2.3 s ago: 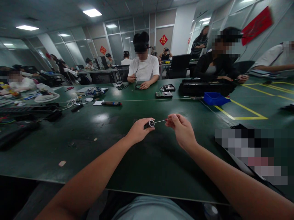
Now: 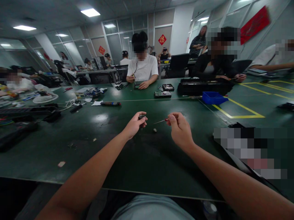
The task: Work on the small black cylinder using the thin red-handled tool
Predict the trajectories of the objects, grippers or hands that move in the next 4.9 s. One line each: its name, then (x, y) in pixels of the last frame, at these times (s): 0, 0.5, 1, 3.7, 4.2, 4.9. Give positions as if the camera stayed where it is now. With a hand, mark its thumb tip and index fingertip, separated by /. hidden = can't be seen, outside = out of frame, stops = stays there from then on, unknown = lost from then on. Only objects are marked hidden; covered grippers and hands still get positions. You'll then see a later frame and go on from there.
small black cylinder with silver rim: (142, 118) (151, 130) (140, 122) (67, 121) (131, 120) (149, 122)
left hand: (145, 118)/(146, 115) (154, 133)/(155, 130) (145, 125)/(145, 123) (65, 119)/(68, 116) (132, 116)/(135, 112) (154, 127)/(154, 119)

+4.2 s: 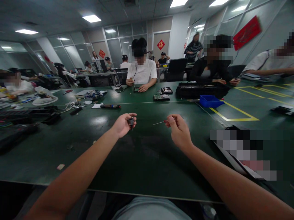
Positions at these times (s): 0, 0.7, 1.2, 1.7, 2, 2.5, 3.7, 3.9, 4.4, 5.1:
small black cylinder with silver rim: (131, 122) (148, 125) (149, 127) stops
left hand: (132, 119)/(135, 115) (153, 130)/(153, 121) (153, 131)/(154, 122) stops
right hand: (170, 117)/(167, 118) (172, 116)/(169, 116) (169, 118)/(167, 119) (164, 120)/(166, 124) (165, 120)/(163, 124) (166, 120)/(164, 120) (168, 118)/(165, 121) (165, 120)/(163, 122) (167, 119)/(164, 121) (167, 118)/(165, 120)

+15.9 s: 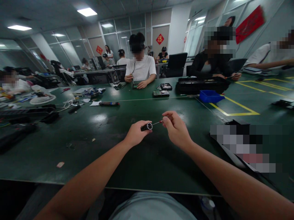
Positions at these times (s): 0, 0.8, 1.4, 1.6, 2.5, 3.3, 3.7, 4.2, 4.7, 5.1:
right hand: (164, 117)/(161, 117) (171, 111)/(168, 115) (163, 115)/(164, 121) (164, 117)/(162, 118) (165, 114)/(162, 117) (167, 113)/(165, 116) (165, 115)/(163, 118) (166, 116)/(164, 118) stops

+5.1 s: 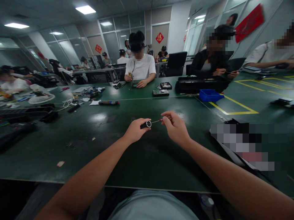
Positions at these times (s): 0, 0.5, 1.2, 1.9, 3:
small black cylinder with silver rim: (146, 125) (146, 123) (146, 124) (147, 125) (150, 132)
left hand: (150, 129)/(151, 120) (150, 127)/(151, 118) (149, 128)/(151, 120) (149, 130)/(152, 122) (154, 134)/(154, 131)
right hand: (164, 116)/(161, 117) (166, 113)/(163, 116) (170, 112)/(167, 115) (165, 115)/(163, 118) (166, 114)/(164, 117)

